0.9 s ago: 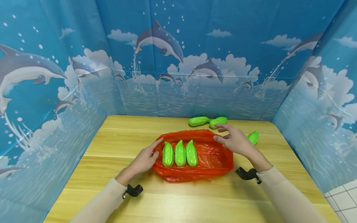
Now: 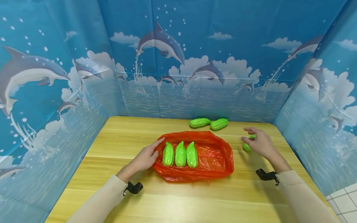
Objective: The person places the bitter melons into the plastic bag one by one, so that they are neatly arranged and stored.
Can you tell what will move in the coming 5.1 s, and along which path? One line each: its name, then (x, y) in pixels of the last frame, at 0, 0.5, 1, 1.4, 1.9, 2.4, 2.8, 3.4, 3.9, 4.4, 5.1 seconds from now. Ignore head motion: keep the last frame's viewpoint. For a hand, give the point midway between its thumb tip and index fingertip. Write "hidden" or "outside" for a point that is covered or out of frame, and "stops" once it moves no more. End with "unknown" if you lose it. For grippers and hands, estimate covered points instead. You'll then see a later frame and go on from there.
green bitter melon: (249, 142) (251, 142) (251, 142) (251, 142) (251, 142) (251, 142) (251, 142) (250, 142) (248, 142) (244, 141) (239, 140)
right hand: (248, 133) (257, 137) (258, 137) (259, 136) (258, 136) (258, 136) (259, 136) (258, 136) (255, 135) (250, 134) (246, 132)

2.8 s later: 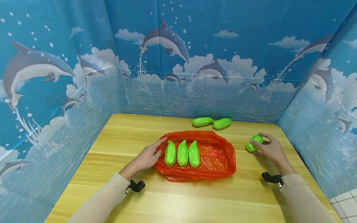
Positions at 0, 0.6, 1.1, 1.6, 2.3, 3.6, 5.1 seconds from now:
green bitter melon: (254, 142) (254, 142) (251, 142) (247, 141) (243, 139) (232, 136) (217, 144)
right hand: (262, 137) (261, 136) (258, 136) (254, 134) (249, 132) (237, 130) (220, 139)

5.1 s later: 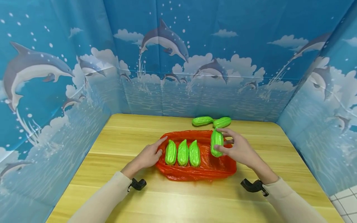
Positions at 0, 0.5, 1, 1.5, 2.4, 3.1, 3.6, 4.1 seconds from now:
green bitter melon: (217, 143) (214, 145) (210, 148) (208, 151) (206, 155) stops
right hand: (220, 138) (216, 141) (213, 144) (209, 147) (209, 149) (210, 146) (215, 133) (225, 122)

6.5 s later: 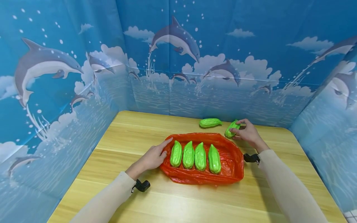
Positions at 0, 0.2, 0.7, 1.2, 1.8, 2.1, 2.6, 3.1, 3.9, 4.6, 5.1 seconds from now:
green bitter melon: (233, 129) (233, 129) (234, 130) (236, 131) (237, 129) (236, 127) (234, 125) (232, 124) (227, 126) (218, 132) (214, 136)
right hand: (238, 127) (239, 127) (241, 128) (242, 127) (244, 125) (243, 123) (240, 121) (238, 120) (232, 121) (222, 127) (218, 130)

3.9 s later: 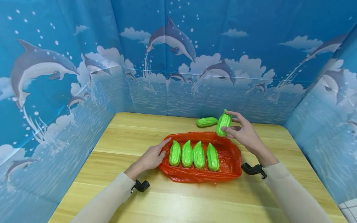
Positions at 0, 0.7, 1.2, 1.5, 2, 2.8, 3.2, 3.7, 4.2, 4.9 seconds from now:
green bitter melon: (224, 124) (215, 130) (212, 134) (209, 136) (204, 138) (198, 142) (195, 144) (189, 150) (185, 152) (182, 153)
right hand: (229, 119) (219, 125) (215, 129) (213, 131) (207, 133) (201, 137) (197, 140) (192, 145) (187, 147) (186, 149)

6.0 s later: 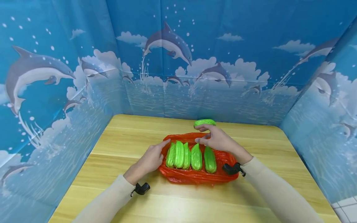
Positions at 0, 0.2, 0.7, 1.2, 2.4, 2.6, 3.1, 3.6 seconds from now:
right hand: (200, 134) (205, 130) (211, 122) (211, 120) (211, 124) (211, 124) (213, 124) (213, 121)

